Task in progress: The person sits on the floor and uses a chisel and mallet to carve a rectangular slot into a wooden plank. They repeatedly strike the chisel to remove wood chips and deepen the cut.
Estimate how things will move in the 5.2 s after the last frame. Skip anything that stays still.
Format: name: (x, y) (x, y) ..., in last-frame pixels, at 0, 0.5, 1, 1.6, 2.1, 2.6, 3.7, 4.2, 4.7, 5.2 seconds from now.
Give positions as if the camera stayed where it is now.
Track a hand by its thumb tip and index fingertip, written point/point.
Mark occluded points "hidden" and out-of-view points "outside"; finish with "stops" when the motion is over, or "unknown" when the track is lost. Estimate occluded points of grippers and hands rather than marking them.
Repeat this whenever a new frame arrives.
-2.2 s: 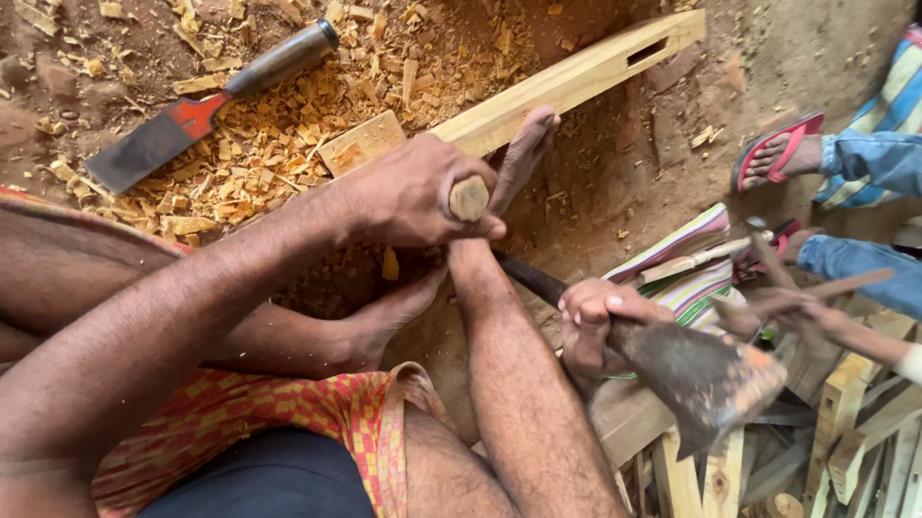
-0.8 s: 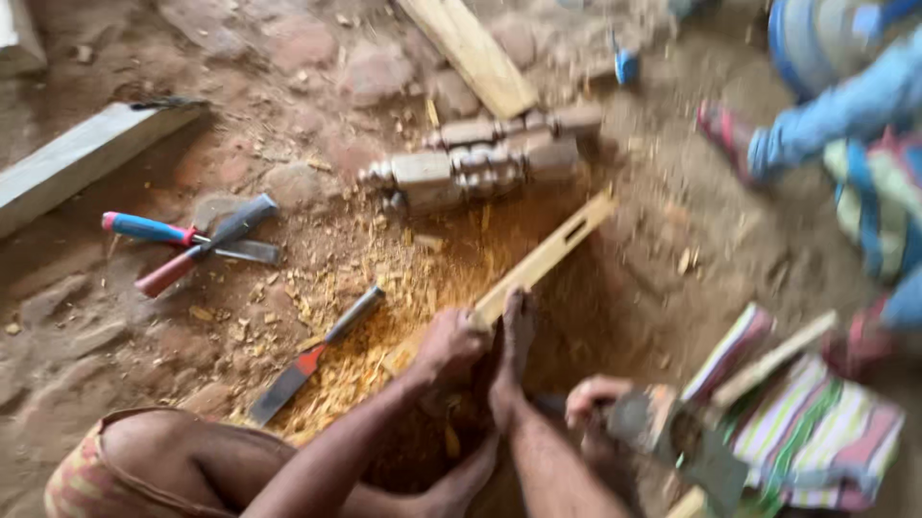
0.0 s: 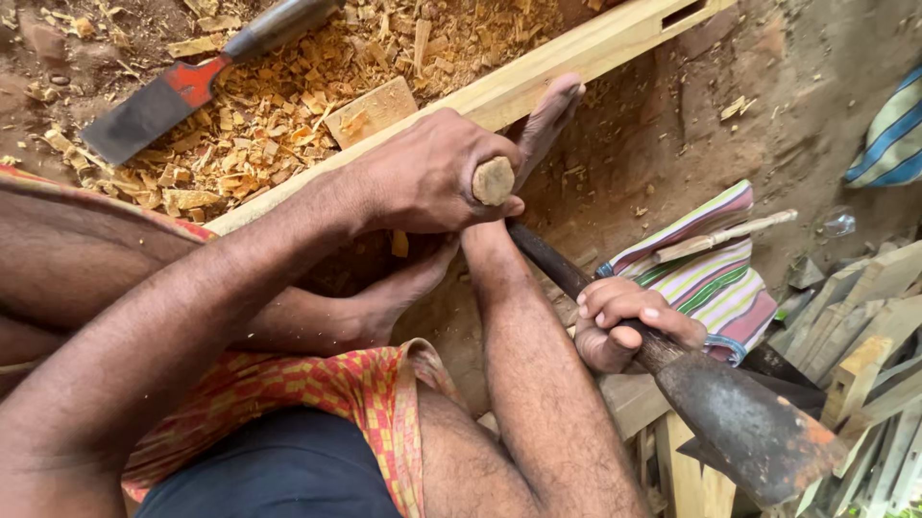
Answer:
wooden-handled chisel: (493, 180) (500, 164) (507, 149) (467, 162) (481, 124) (469, 125) (446, 140) (480, 111) (480, 95) (456, 128)
iron adze with dark handle: (699, 386) (583, 221) (618, 194) (704, 334) (674, 310) (659, 277) (622, 256) (654, 292) (660, 299) (724, 370)
left hand: (516, 219)/(499, 193) (508, 195)/(502, 174) (509, 177)/(508, 158) (494, 162)/(474, 172) (504, 146)/(484, 143) (485, 151)/(474, 148) (478, 146)/(452, 151) (507, 115)/(493, 134) (510, 128)/(493, 139) (521, 172)/(484, 156)
right hand: (628, 342)/(659, 312) (530, 226)/(565, 209) (514, 194)/(551, 178) (486, 118)/(520, 113) (516, 144)/(546, 142) (591, 228)/(618, 232) (548, 210)/(555, 193) (493, 119)/(510, 100) (489, 124)/(511, 112) (586, 197)/(611, 186)

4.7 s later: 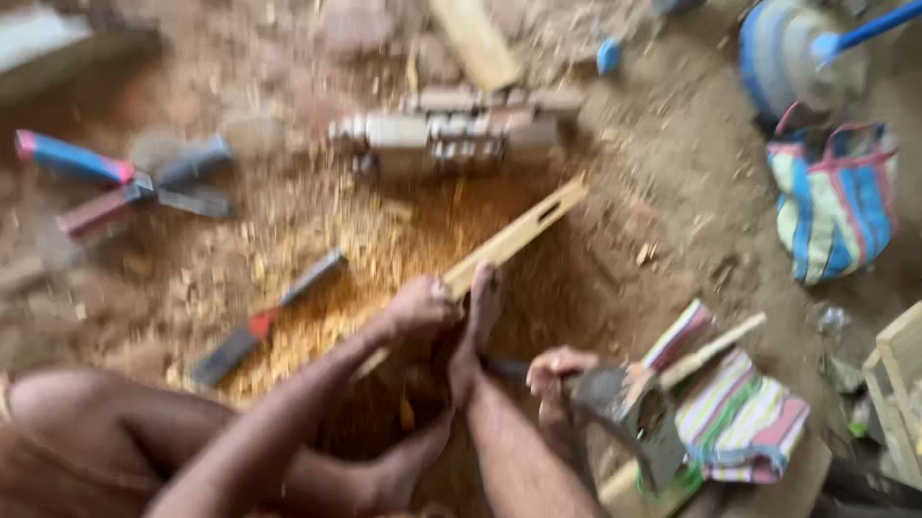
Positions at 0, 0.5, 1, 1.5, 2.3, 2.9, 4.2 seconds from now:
wooden-handled chisel: (436, 294) (407, 307) (477, 329) (461, 341) (438, 306) (392, 315) (455, 308)
iron adze with dark handle: (617, 400) (621, 407) (679, 438) (596, 350) (575, 375) (603, 385) (667, 390)
left hand: (462, 308)/(454, 319) (448, 318)/(430, 320) (492, 350)/(485, 332) (469, 370)/(469, 356) (456, 319)/(439, 326) (435, 298)/(430, 310) (487, 297)/(476, 302)
right hand: (440, 306)/(453, 295) (498, 324)/(516, 315) (641, 408)/(651, 381) (530, 379)/(544, 372) (513, 344)/(530, 339) (540, 349)/(560, 351) (426, 313)/(438, 307)

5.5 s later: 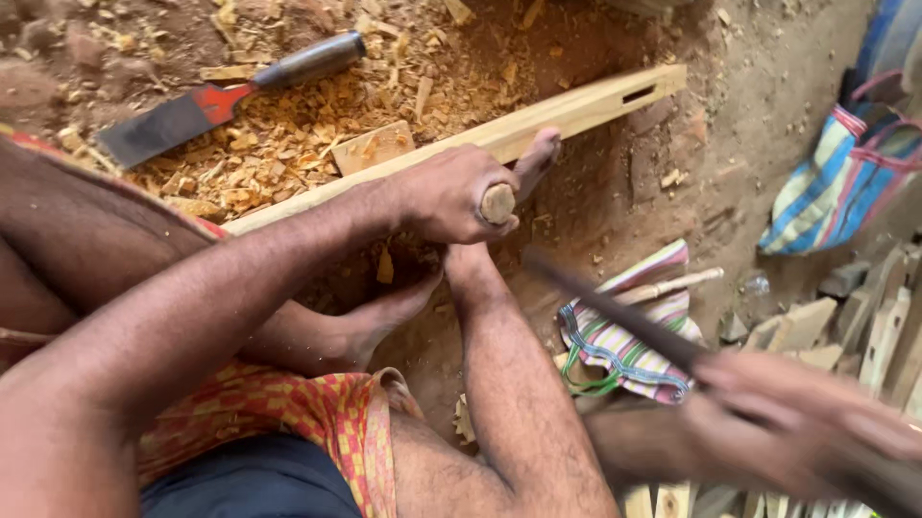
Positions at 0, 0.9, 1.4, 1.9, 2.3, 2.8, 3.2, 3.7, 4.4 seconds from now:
wooden-handled chisel: (497, 203) (425, 224) (484, 196) (458, 195) (426, 196) (385, 197) (474, 132) (296, 156) (247, 140)
iron adze with dark handle: (749, 403) (646, 344) (653, 342) (549, 239) (567, 229) (580, 312) (594, 312) (611, 309) (633, 285)
left hand: (499, 228)/(488, 214) (485, 215)/(460, 221) (503, 228)/(481, 217) (482, 215)/(488, 195) (483, 202)/(486, 188) (494, 182)/(480, 170) (503, 130)/(480, 138) (336, 154)/(319, 158) (361, 155)/(341, 162)
right hand: (641, 278)/(640, 239) (462, 169)/(475, 180) (458, 162)/(468, 170) (528, 218)/(528, 202) (522, 252)/(525, 231) (515, 250)/(532, 241) (537, 261)/(558, 256) (556, 251)/(577, 256) (592, 230)/(605, 238)

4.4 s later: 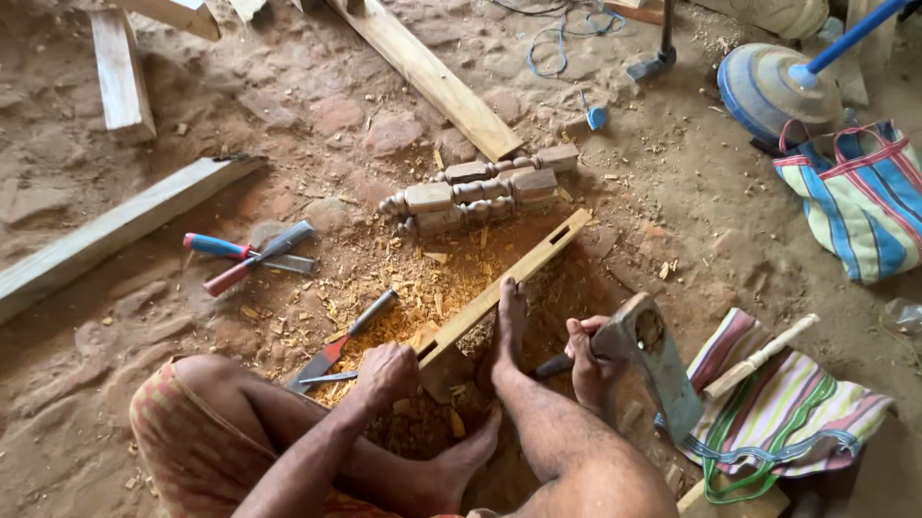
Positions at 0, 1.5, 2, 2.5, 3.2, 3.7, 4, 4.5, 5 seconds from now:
wooden-handled chisel: (350, 376) (497, 345) (507, 352) (430, 388) (475, 330) (473, 339) (471, 339) stops
iron adze with dark handle: (634, 345) (628, 329) (624, 306) (639, 382) (711, 423) (721, 366) (552, 342) (476, 319) (612, 337)
left hand: (413, 359)/(405, 369) (510, 360)/(495, 353) (512, 370)/(508, 359) (469, 374)/(454, 374) (501, 338)/(495, 340) (493, 346)/(486, 339) (485, 338)/(490, 311) (493, 344)/(490, 335) (481, 337)/(476, 355)
right hand: (572, 324)/(585, 325) (584, 335)/(595, 322) (599, 321)/(596, 291) (473, 322)/(507, 288) (505, 308)/(514, 299) (467, 343)/(466, 361) (502, 321)/(493, 325) (476, 345)/(484, 320) (552, 309)/(554, 290)

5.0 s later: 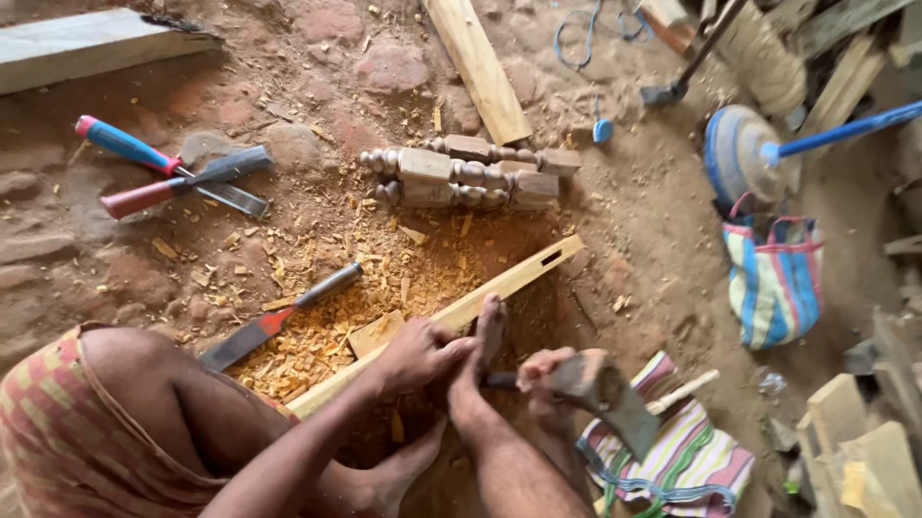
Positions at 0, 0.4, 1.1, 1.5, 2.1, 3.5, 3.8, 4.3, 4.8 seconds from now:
wooden-handled chisel: (436, 345) (440, 325) (456, 330) (459, 330) (443, 331) (398, 361) (452, 320) (376, 348) (353, 369)
iron adze with dark handle: (594, 388) (601, 438) (599, 448) (599, 443) (619, 428) (600, 415) (607, 413) (649, 458) (661, 501)
left hand: (457, 351)/(444, 364) (456, 327)/(443, 354) (486, 332)/(468, 334) (486, 355)/(476, 344) (474, 349)/(459, 345) (442, 346)/(430, 352) (465, 327)/(459, 332) (433, 348)/(409, 352) (397, 363)/(375, 374)
right hand: (543, 345)/(543, 319) (467, 315)/(486, 307) (495, 312)/(483, 308) (499, 318)/(476, 305) (571, 383)/(579, 374) (545, 383)/(558, 383) (465, 316)/(481, 307) (487, 313)/(501, 302) (497, 317)/(508, 312)

